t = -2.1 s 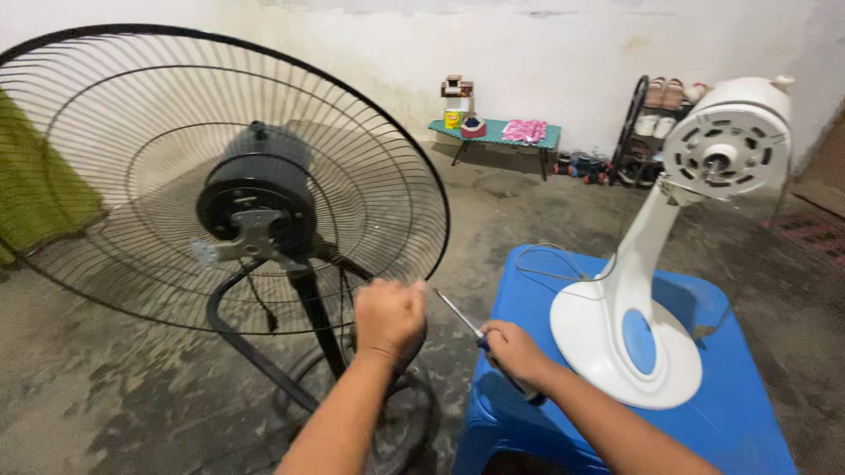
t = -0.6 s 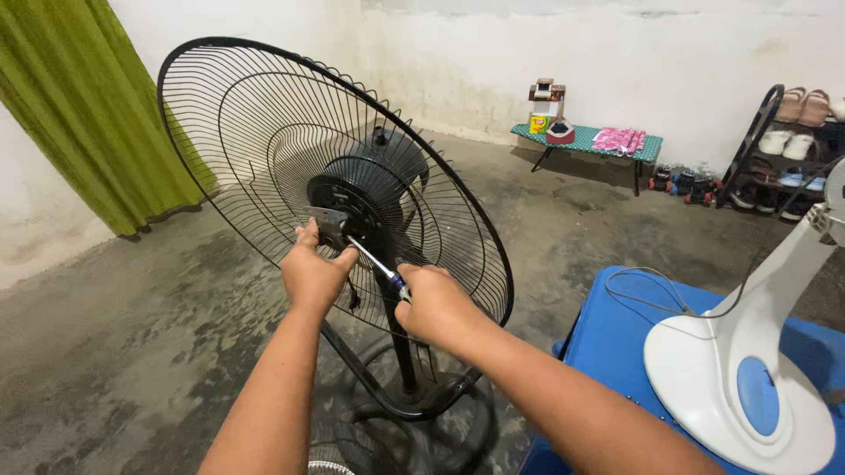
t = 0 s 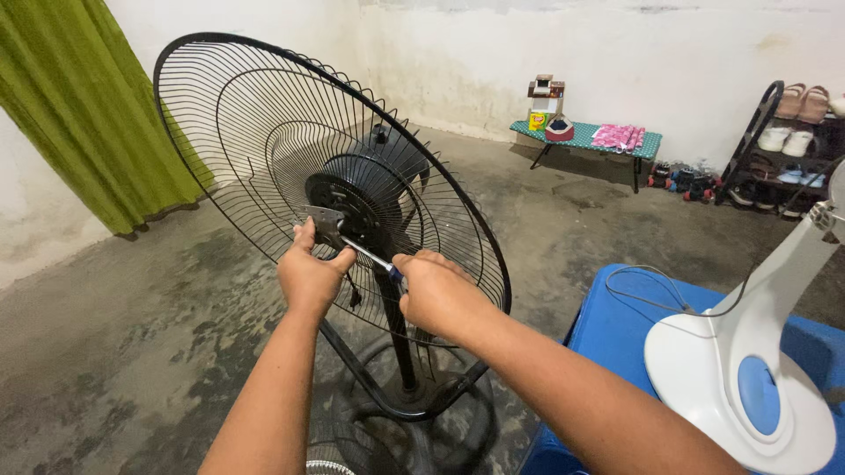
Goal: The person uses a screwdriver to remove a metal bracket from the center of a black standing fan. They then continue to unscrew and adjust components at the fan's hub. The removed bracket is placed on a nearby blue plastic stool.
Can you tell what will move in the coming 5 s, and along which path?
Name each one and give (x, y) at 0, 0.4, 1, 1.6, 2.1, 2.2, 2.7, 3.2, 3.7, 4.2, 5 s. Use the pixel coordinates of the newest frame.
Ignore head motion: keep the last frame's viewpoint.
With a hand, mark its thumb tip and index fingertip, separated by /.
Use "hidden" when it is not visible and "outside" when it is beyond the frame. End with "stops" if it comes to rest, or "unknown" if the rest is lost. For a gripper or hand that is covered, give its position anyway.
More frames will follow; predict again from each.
blue and white screwdriver: (399, 274) (399, 270) (403, 257) (415, 251) (423, 248) (426, 246) (425, 242) (419, 244) stops
left hand: (353, 252)/(309, 219) (352, 250)/(307, 219) (352, 250)/(314, 217) (354, 250)/(323, 217) (361, 247)/(315, 215) (364, 248)/(312, 217) (383, 223)/(392, 245) (388, 225)/(395, 234) (389, 223)/(392, 228) (389, 230)/(393, 236) (373, 234)/(377, 246)
right hand: (412, 303)/(399, 258) (413, 298)/(400, 261) (400, 249)/(407, 245) (417, 261)/(417, 241) (424, 255)/(420, 243) (426, 257)/(422, 246) (424, 243)/(419, 234) (430, 269)/(438, 250) (436, 268)/(433, 247) (446, 272)/(437, 249) (446, 276)/(435, 246)

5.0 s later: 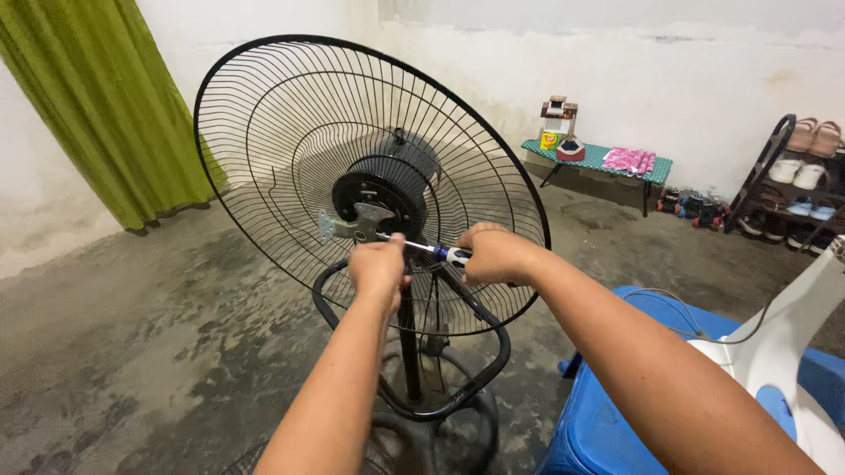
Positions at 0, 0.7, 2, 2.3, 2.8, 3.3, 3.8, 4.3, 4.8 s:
blue and white screwdriver: (442, 252) (446, 248) (450, 246) (452, 244) (456, 250) (454, 252) (458, 250) stops
left hand: (399, 236)/(400, 249) (371, 221)/(360, 209) (370, 226)/(365, 218) (371, 227)/(364, 217) stops
right hand: (469, 281)/(458, 252) (479, 276)/(462, 247) (456, 258)/(464, 249) (463, 252)/(465, 243) (459, 268)/(458, 236) (449, 269)/(447, 253) (445, 264)/(452, 252) (457, 256)/(438, 242) (448, 268)/(440, 256)

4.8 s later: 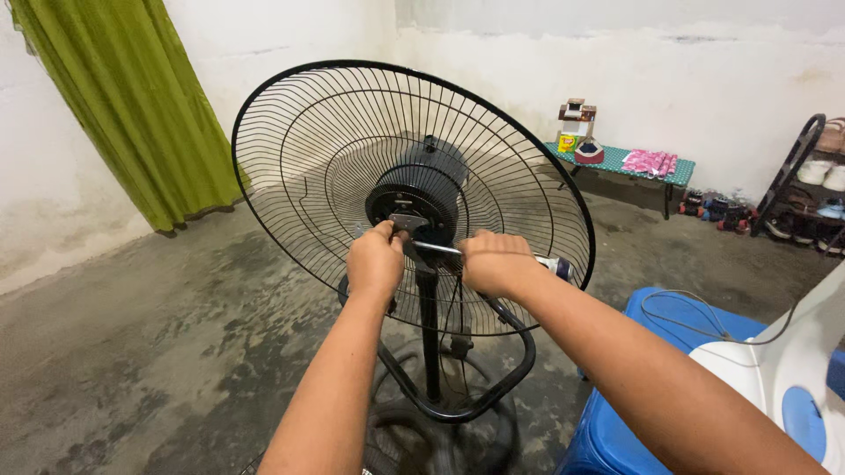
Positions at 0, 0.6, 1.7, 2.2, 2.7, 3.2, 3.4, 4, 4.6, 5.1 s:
blue and white screwdriver: (486, 257) (490, 259) (492, 254) (478, 268) (500, 298) (626, 381) (662, 400) (659, 410) stops
left hand: (401, 234)/(392, 222) (411, 240)/(394, 227) (407, 245)/(402, 238) (406, 243)/(399, 237) (414, 251)/(387, 214) (573, 311)/(582, 294) (613, 352)/(617, 318) (612, 386)/(614, 351) (615, 391)/(616, 351) (584, 362)/(591, 324)
right hand: (472, 270)/(464, 258) (457, 258)/(463, 258) (470, 256)/(463, 255) (467, 266)/(469, 268) (475, 277)/(478, 277) (589, 365)/(588, 358) (629, 380)/(632, 377) (632, 382)/(638, 385) (643, 385)/(638, 382) (578, 363)/(583, 342)

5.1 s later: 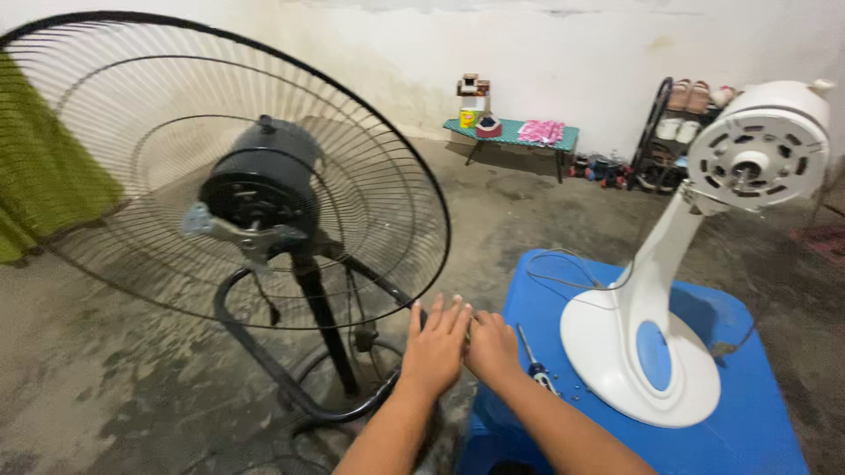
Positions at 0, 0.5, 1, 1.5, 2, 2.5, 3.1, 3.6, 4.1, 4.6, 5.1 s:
three-armed metal bracket: (250, 239) (250, 239) (261, 238) (261, 235) (261, 240) (267, 242) (273, 247) (258, 257) (257, 288) (328, 300) (478, 323)
left hand: (463, 342)/(466, 304) (322, 299)/(302, 264) (250, 257)/(232, 223) (242, 263)/(227, 233) (249, 258)/(236, 242) (249, 259)/(237, 244) (246, 260)/(240, 246) (244, 273)/(237, 260) (242, 307)/(238, 292) (327, 317)/(315, 305) (461, 339)/(448, 311)
right hand: (465, 342)/(468, 320) (342, 298)/(341, 285) (301, 257)/(297, 251) (274, 229)/(279, 232) (278, 238)/(283, 244) (284, 248)/(284, 253) (294, 252)/(297, 258) (279, 251)/(286, 262) (285, 288)/(284, 291) (344, 307)/(344, 296) (495, 321)/(496, 321)

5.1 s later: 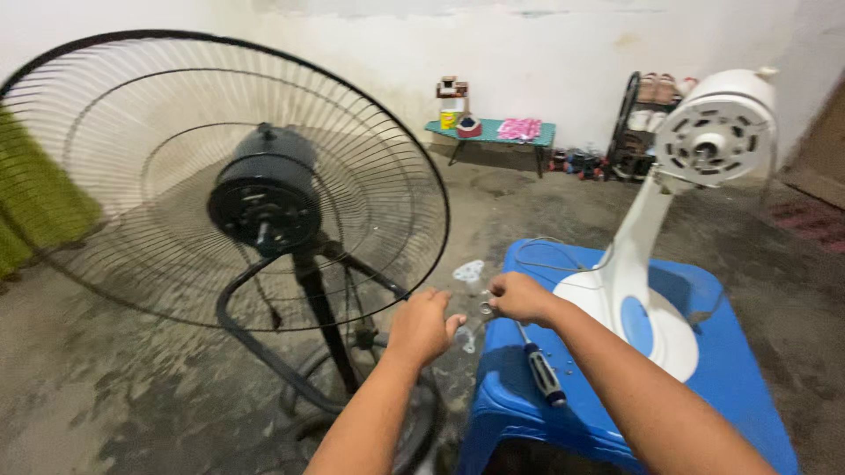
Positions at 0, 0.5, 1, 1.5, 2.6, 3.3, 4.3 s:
blue and white screwdriver: (535, 356) (535, 356) (535, 356) (535, 356) (535, 356) (536, 353) (439, 343)
three-armed metal bracket: (478, 306) (569, 307) (571, 312) (565, 314) (554, 333) stops
left hand: (463, 321)/(449, 296) (520, 337)/(512, 311) (532, 336)/(529, 312) (527, 330)/(525, 307) (383, 298)/(366, 266) (459, 350)/(449, 308) (425, 338)/(416, 341)
right hand: (492, 304)/(493, 304) (576, 313)/(585, 306) (576, 325)/(577, 305) (572, 329)/(569, 317) (402, 303)/(430, 264) (524, 369)/(540, 353) (436, 355)/(443, 343)

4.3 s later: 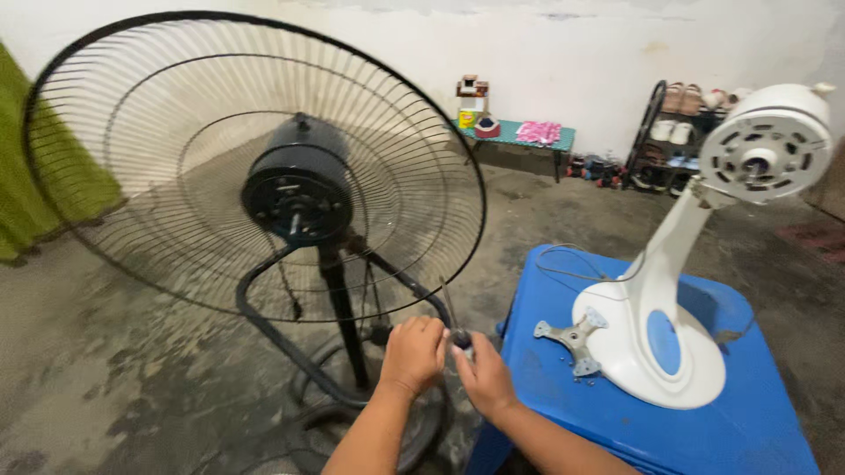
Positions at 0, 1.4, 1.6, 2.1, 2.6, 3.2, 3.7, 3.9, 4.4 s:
blue and white screwdriver: (461, 339) (289, 280) (284, 274) (295, 268) (331, 274) stops
left hand: (446, 334)/(437, 335) (293, 309)/(269, 279) (287, 306)/(262, 269) (297, 294)/(274, 258) (332, 300)/(312, 265) (333, 304)/(312, 268) (333, 303)/(316, 269) (334, 299)/(316, 268) (334, 290)/(313, 283)
right hand: (456, 351)/(463, 339) (330, 231)/(337, 204) (348, 211)/(356, 162) (367, 154)/(372, 100) (382, 137)/(378, 88) (383, 143)/(377, 89) (384, 144)/(380, 88) (383, 144)/(379, 89) (390, 130)/(373, 91)

